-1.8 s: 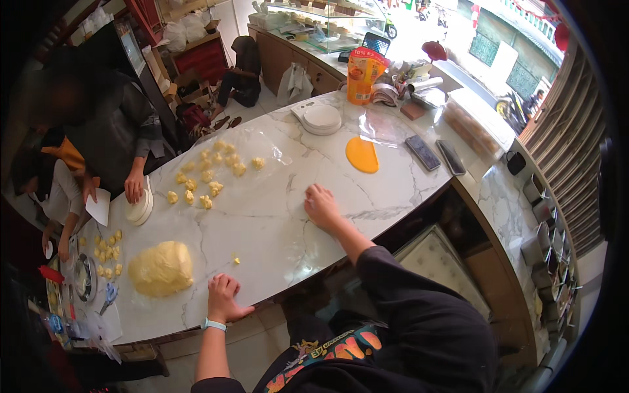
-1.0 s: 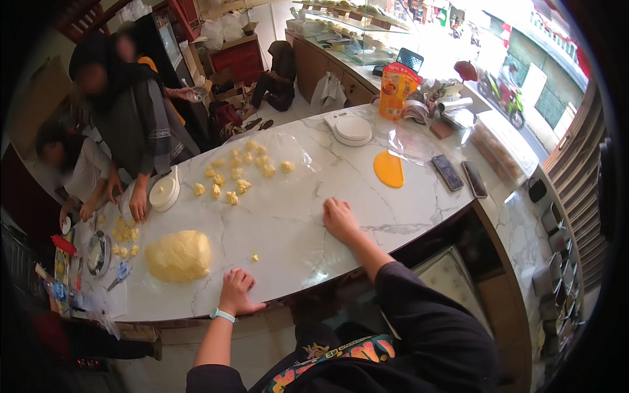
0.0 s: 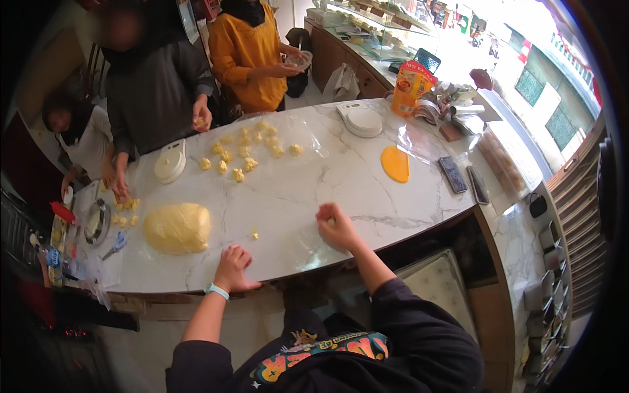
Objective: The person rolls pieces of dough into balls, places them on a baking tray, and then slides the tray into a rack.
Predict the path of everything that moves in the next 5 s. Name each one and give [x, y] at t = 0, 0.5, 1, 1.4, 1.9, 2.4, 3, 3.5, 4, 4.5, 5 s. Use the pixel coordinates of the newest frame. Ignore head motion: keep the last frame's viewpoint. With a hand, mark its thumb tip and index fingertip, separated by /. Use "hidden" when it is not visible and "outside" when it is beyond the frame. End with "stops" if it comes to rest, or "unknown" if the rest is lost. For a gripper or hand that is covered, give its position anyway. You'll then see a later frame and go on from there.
small yellow dough ball: [330, 222] [323, 236] [332, 248] [339, 258] [349, 270] [404, 291] hidden hidden hidden hidden hidden
small yellow dough ball: [295, 149] [295, 149] [295, 149] [295, 149] [295, 149] [295, 149] [295, 149] [295, 149] [295, 149] [275, 150] [276, 147]
left hand: [259, 283]/[249, 264] [255, 284]/[242, 267] [257, 282]/[243, 266] [255, 282]/[242, 266] [244, 280]/[227, 266] [233, 278]/[217, 263] [250, 283]/[235, 268] [263, 288]/[244, 275] stops
right hand: [325, 221]/[330, 207] [318, 236]/[317, 223] [317, 221]/[322, 208] [318, 218]/[319, 209] [350, 274]/[349, 256] [400, 295]/[409, 289] [397, 246]/[401, 239] [279, 157]/[296, 139] [279, 158]/[285, 147] [274, 149]/[285, 144] [278, 150]/[282, 145]

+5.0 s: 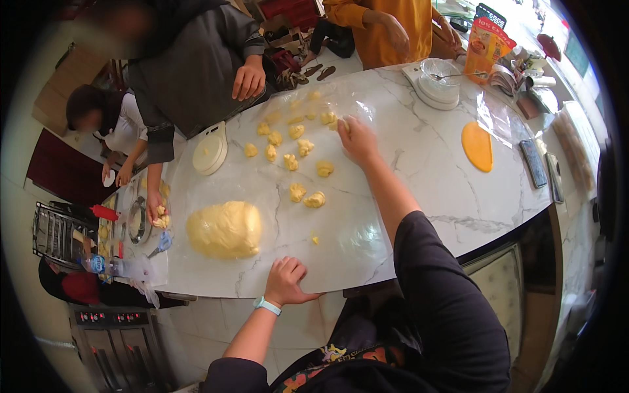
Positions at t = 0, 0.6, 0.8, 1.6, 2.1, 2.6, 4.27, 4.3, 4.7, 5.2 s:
small yellow dough ball: [336, 126] [387, 249] hidden hidden hidden [408, 222] [491, 229] [469, 224] [400, 222] [400, 222]
left hand: [321, 290]/[303, 275] [319, 286]/[300, 272] [318, 285]/[301, 271] [322, 285]/[304, 272] [319, 286]/[301, 272] [319, 286]/[301, 271] [300, 280]/[280, 268] [301, 280]/[282, 268] [314, 286]/[292, 277] [318, 284]/[296, 272]
right hand: [338, 128]/[342, 121] [378, 249]/[379, 241] [374, 205]/[378, 201] [394, 193]/[397, 189] [389, 217]/[391, 211] [403, 231]/[406, 206] [479, 237]/[504, 211] [459, 235]/[481, 208] [414, 231]/[446, 196] [400, 230]/[403, 205]

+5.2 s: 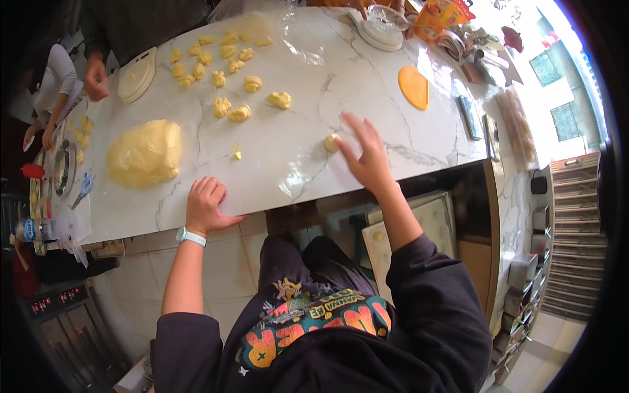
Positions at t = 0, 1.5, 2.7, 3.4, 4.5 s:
small yellow dough ball: [332, 142] [334, 147] [418, 220] stops
small yellow dough ball: [280, 99] [280, 99] [280, 99] [317, 125] hidden
left hand: [243, 213]/[219, 199] [239, 208]/[216, 198] [217, 213]/[195, 201] [245, 221]/[220, 207] [256, 216]/[236, 190]
right hand: [332, 152]/[336, 128] [328, 158]/[331, 130] [422, 229]/[428, 227] [306, 129]/[307, 123] [341, 120]/[345, 117]

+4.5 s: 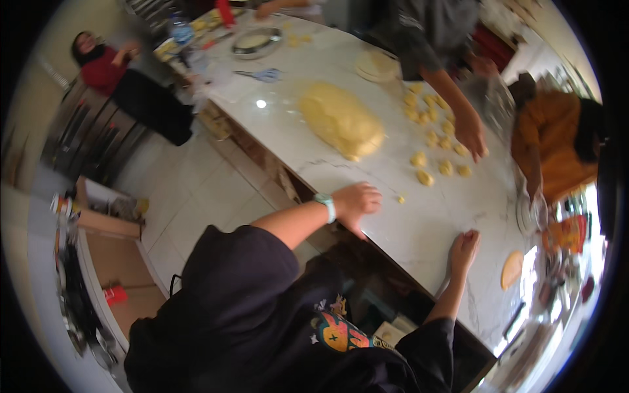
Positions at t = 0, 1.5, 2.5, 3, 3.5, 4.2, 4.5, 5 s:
small yellow dough ball: hidden hidden [398, 348] [428, 364] [437, 358] stops
small yellow dough ball: hidden hidden hidden hidden [471, 185] [446, 266] [451, 253] hidden
left hand: [361, 239]/[370, 212] [359, 236]/[366, 210] [343, 208]/[342, 184] [329, 199]/[334, 174] [351, 226]/[353, 203] [355, 234]/[355, 208] stops
right hand: [460, 240]/[464, 241] [454, 255]/[460, 253] [402, 349]/[403, 341] [434, 356]/[434, 364] [454, 216]/[462, 208] [449, 259]/[459, 239] [455, 245]/[462, 243] [443, 248]/[448, 248]

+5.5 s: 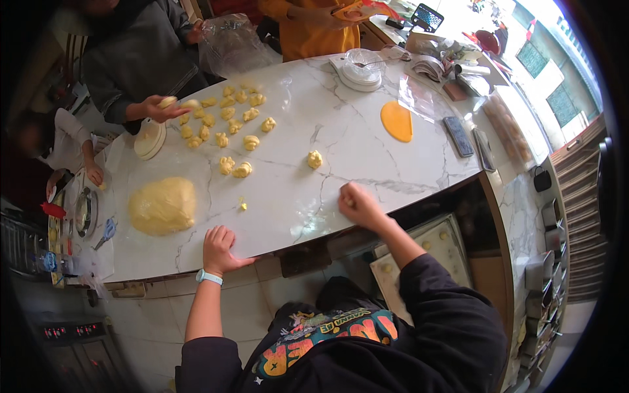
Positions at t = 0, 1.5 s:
right hand: [337, 199]/[345, 196] [338, 179]/[344, 163]

